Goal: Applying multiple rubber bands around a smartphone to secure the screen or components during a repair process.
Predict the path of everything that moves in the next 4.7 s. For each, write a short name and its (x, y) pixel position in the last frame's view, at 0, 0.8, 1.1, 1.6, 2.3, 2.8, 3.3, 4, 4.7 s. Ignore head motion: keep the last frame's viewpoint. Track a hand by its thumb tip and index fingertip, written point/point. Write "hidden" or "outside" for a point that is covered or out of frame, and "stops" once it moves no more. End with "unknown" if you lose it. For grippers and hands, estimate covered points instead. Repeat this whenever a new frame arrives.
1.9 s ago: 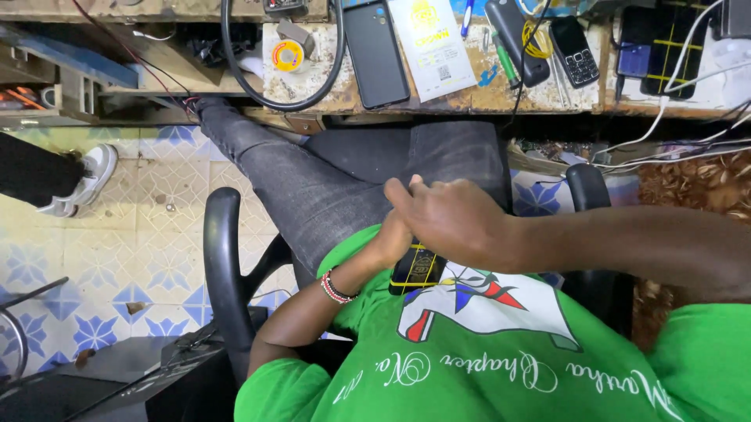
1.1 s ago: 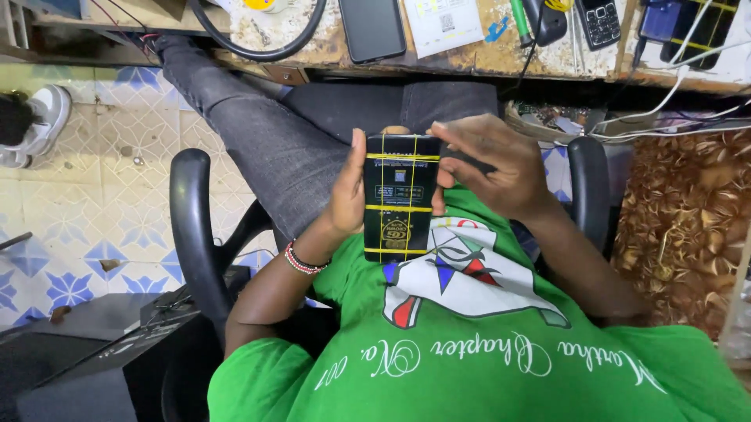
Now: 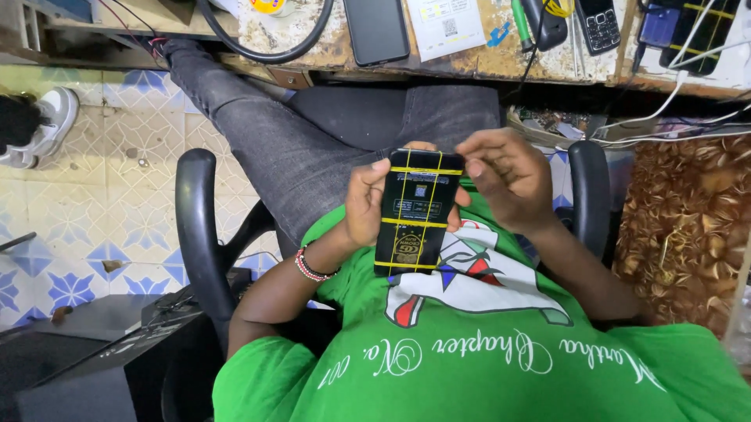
black smartphone wrapped in yellow rubber bands: (417, 212) (411, 218) (419, 218) (455, 140) (401, 134) (414, 145) (410, 153) (411, 154) (459, 144)
left hand: (385, 163)/(440, 157) (377, 182)/(445, 163) (386, 186)/(417, 168) (312, 120)/(411, 110) (325, 97)/(450, 78) (352, 102)/(419, 84) (348, 101)/(423, 52) (374, 147)/(362, 101) (436, 166)/(429, 73)
right hand: (479, 165)/(468, 150) (446, 192)/(450, 182) (471, 181)/(471, 148) (523, 135)/(509, 132) (431, 221)/(433, 176) (465, 159)/(473, 140) (463, 165)/(464, 151) (469, 159)/(460, 149) (514, 146)/(468, 160)

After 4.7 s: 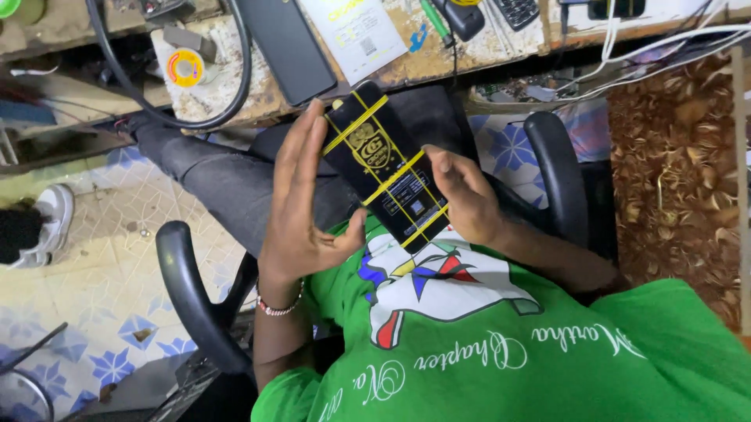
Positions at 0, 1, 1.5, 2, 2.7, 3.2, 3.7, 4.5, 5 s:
black smartphone wrapped in yellow rubber bands: (388, 168) (381, 186) (351, 209) (346, 213) (348, 210) (352, 191) (395, 176) (390, 188) (383, 190)
left hand: (365, 200)/(323, 122) (342, 233)/(295, 134) (258, 163)/(332, 133) (258, 162)/(340, 142) (261, 156)/(340, 135) (259, 171)/(328, 112) (353, 216)/(314, 138) (337, 224)/(310, 151) (355, 224)/(313, 147)
right hand: (437, 160)/(406, 178) (430, 179)/(420, 205) (407, 204)/(405, 190) (400, 197)/(396, 191) (407, 199)/(406, 191) (402, 190)/(379, 184) (455, 187)/(441, 170) (455, 188)/(412, 177) (445, 194)/(399, 188)

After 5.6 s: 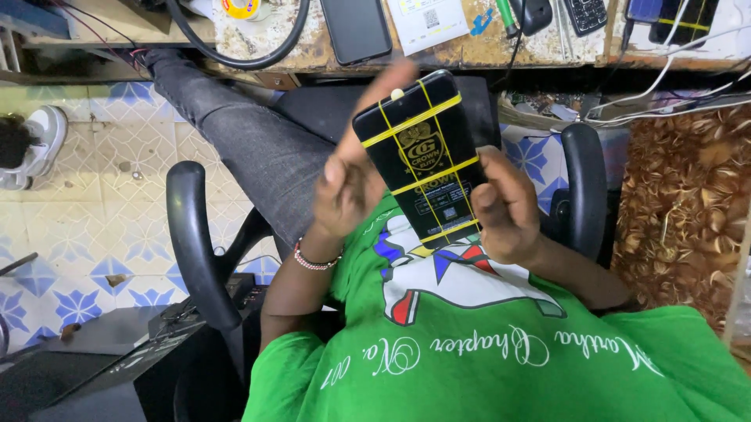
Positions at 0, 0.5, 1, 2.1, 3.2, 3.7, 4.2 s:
black smartphone wrapped in yellow rubber bands: (427, 162) (413, 166) (379, 144) (403, 158) (395, 157) (397, 166) (383, 184)
left hand: (351, 180)/(364, 77) (337, 147)/(398, 114) (303, 115)/(424, 111) (335, 120)/(449, 137) (328, 108)/(441, 130) (405, 170)/(429, 116) (364, 241)/(408, 131)
right hand: (481, 188)/(448, 168) (450, 179)/(422, 152) (428, 201)/(401, 182) (430, 198)/(415, 211) (425, 231)/(402, 217) (432, 201)/(397, 164) (466, 198)/(403, 176)

